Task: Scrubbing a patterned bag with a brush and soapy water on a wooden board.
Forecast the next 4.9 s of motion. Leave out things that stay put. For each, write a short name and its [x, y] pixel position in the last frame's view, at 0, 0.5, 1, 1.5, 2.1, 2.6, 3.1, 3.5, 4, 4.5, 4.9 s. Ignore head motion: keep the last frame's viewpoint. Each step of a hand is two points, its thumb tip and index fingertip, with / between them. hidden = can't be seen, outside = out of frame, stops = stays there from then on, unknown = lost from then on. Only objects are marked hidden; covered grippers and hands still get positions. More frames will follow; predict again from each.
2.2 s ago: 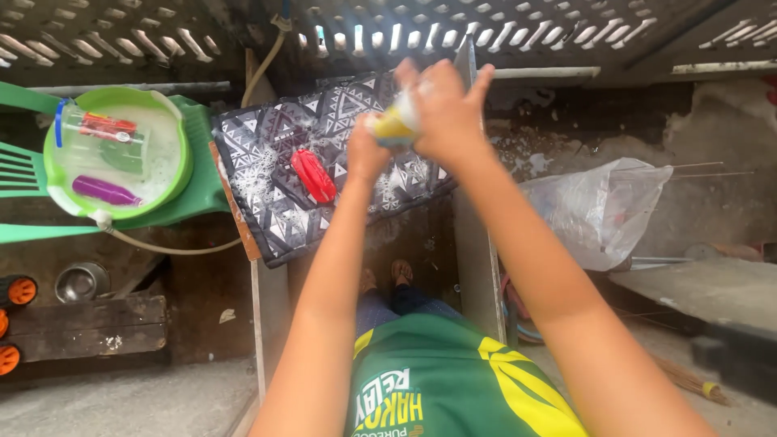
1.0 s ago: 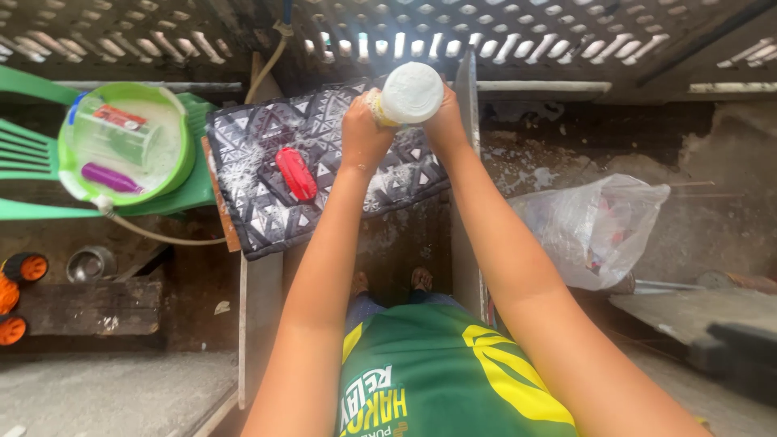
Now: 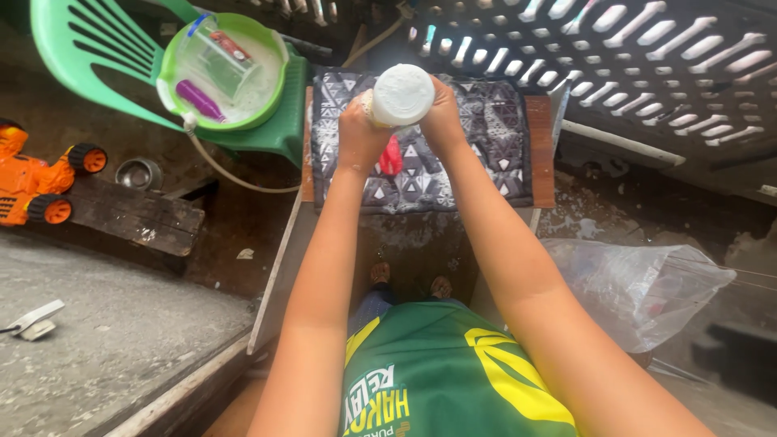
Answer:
white plastic container with yellow label: [399, 97] [356, 110] [382, 89] [466, 83] [509, 99] [562, 120] [736, 295] [656, 283] hidden hidden hidden
red scrub brush: [390, 155] [390, 155] [390, 155] [390, 155] [390, 155] [390, 155] [390, 155] [390, 155] [390, 155] [373, 159] [310, 88]
left hand: [403, 116]/[388, 101] [353, 134]/[344, 117] [368, 99]/[357, 88] [456, 102]/[453, 86] [505, 109]/[495, 94] [544, 120]/[548, 104] [690, 278]/[751, 250] [637, 273]/[673, 251] [426, 159]/[423, 158] [329, 170]/[314, 146] [333, 168]/[313, 142]
right hand: [403, 92]/[400, 79] [363, 104]/[355, 102] [383, 86]/[378, 76] [470, 82]/[470, 64] [517, 91]/[515, 91] [541, 139]/[588, 103] [699, 293]/outside [657, 285]/[678, 277] [445, 166]/[447, 155] [388, 176]/[393, 147] [320, 110]/[319, 82]

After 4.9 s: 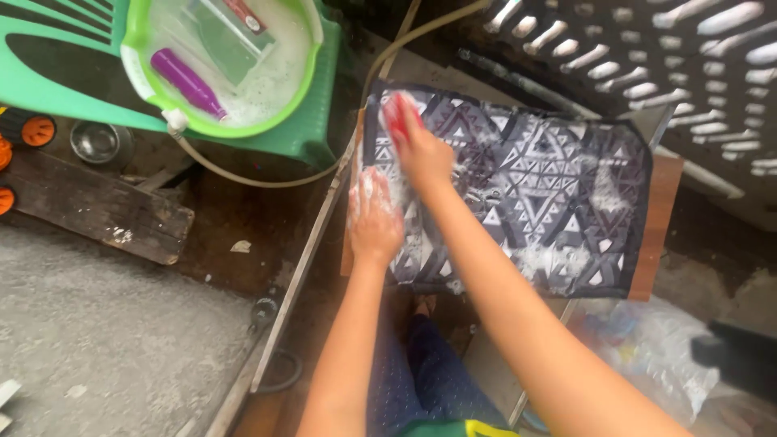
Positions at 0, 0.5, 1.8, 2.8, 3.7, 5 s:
red scrub brush: [401, 121] [374, 115] [468, 205] [515, 203] [554, 229] [584, 253]
left hand: [399, 207]/[379, 172] [393, 202]/[376, 169] [436, 196]/[426, 157] [462, 201]/[460, 166] [489, 217]/[474, 176] [518, 240]/[511, 210]
right hand: [395, 133]/[402, 99] [377, 134]/[383, 100] [454, 210]/[457, 185] [486, 221]/[494, 195] [520, 231]/[522, 208] [562, 260]/[587, 235]

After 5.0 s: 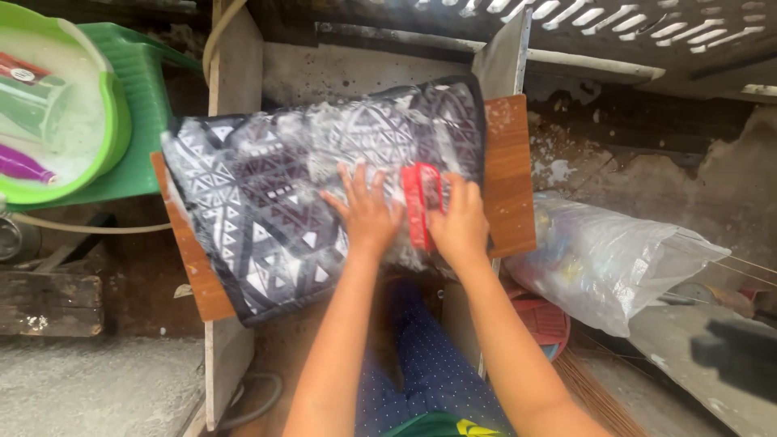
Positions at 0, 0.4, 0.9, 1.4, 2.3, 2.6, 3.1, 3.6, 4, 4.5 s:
red scrub brush: [421, 204] [452, 194] [439, 168] [463, 142] [485, 173] [494, 142] [478, 76] [482, 96] [459, 151] [452, 173]
left hand: [396, 202]/[381, 174] [431, 233]/[416, 162] [434, 225]/[415, 162] [456, 230]/[432, 141] [467, 186]/[469, 137] [483, 227]/[461, 142] [470, 227]/[459, 160] [473, 230]/[468, 152] [437, 210]/[415, 121] [446, 209]/[421, 133]
right hand: [433, 210]/[446, 177] [452, 212]/[473, 177] [430, 183]/[428, 153] [453, 154]/[455, 126] [479, 184]/[481, 160] [484, 154]/[486, 126] [470, 85]/[469, 55] [469, 113]/[471, 78] [448, 162]/[444, 134] [446, 180]/[444, 155]

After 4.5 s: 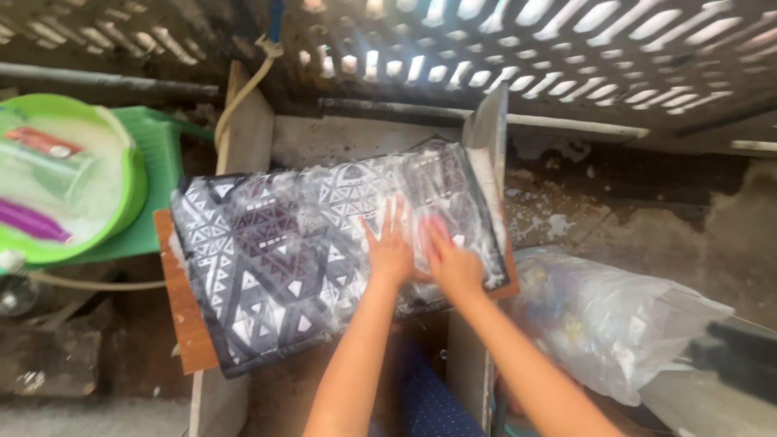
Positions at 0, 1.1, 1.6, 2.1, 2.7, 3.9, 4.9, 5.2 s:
red scrub brush: [433, 238] [412, 235] [421, 263] [405, 270] [378, 235] [298, 160] [279, 194] [297, 271]
left hand: [430, 273]/[403, 202] [399, 283]/[377, 217] [401, 284]/[381, 219] [389, 276]/[361, 215] [352, 262]/[312, 206] [323, 256]/[311, 229] [272, 242]/[268, 215] [260, 239]/[255, 212]
right hand: [428, 245]/[425, 222] [406, 245]/[405, 218] [410, 268]/[410, 239] [397, 278]/[397, 247] [371, 245]/[370, 215] [290, 162]/[290, 132] [277, 205]/[279, 175] [292, 282]/[298, 248]

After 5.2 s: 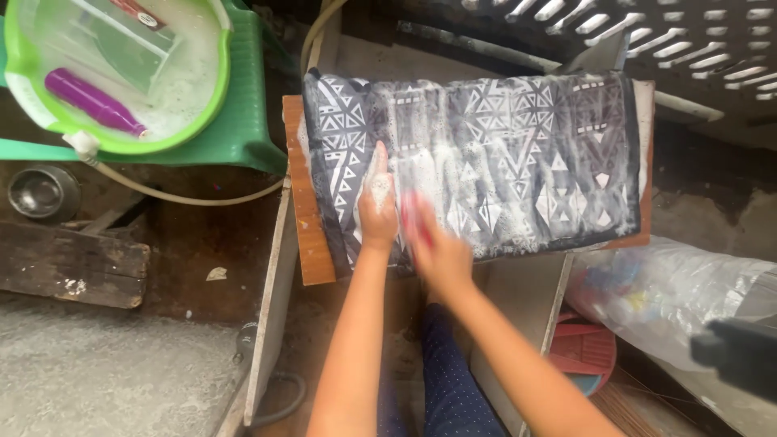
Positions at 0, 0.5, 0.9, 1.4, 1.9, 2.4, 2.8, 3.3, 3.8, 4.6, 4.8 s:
red scrub brush: [415, 220] [401, 202] [379, 199] [377, 204] [372, 213] [364, 205] [370, 227] [357, 195] [356, 166] [474, 213] [569, 211]
left hand: [387, 179]/[381, 149] [381, 179]/[368, 143] [362, 199]/[347, 166] [358, 200]/[348, 164] [347, 193]/[340, 163] [348, 199]/[341, 164] [344, 198]/[335, 166] [342, 197]/[328, 164] [347, 204]/[330, 170] [427, 210]/[423, 182] [454, 207]/[455, 181]
right hand: [408, 230]/[419, 196] [391, 212]/[395, 179] [375, 212]/[380, 178] [373, 211]/[372, 181] [365, 219]/[370, 187] [358, 211]/[360, 181] [363, 234]/[367, 202] [348, 200]/[352, 169] [350, 176]/[352, 144] [464, 222]/[477, 190] [552, 216]/[570, 187]

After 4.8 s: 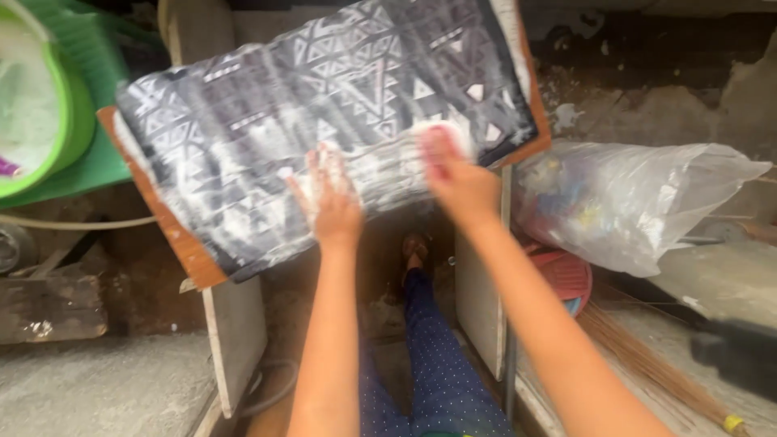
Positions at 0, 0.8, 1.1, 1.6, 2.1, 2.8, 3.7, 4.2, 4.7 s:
red scrub brush: [439, 153] [455, 124] [436, 102] [467, 143] [472, 124] [457, 149] [448, 45] [465, 87] [477, 55]
black and white patterned bag: [328, 131] [327, 140] [315, 142] [344, 161] [332, 139] stops
left hand: [343, 179]/[336, 152] [442, 194]/[401, 146] [413, 181]/[397, 142] [384, 198]/[386, 190] [441, 143]/[428, 109] [413, 106]/[400, 77] [442, 131]/[430, 87] [446, 128]/[427, 83] [452, 129]/[443, 99]
right hand: [429, 163]/[429, 128] [462, 114]/[468, 109] [448, 93]/[453, 86] [470, 127]/[475, 131] [471, 110]/[487, 104] [450, 157]/[455, 127] [444, 60]/[448, 31] [457, 89]/[467, 65] [468, 60]/[479, 33]

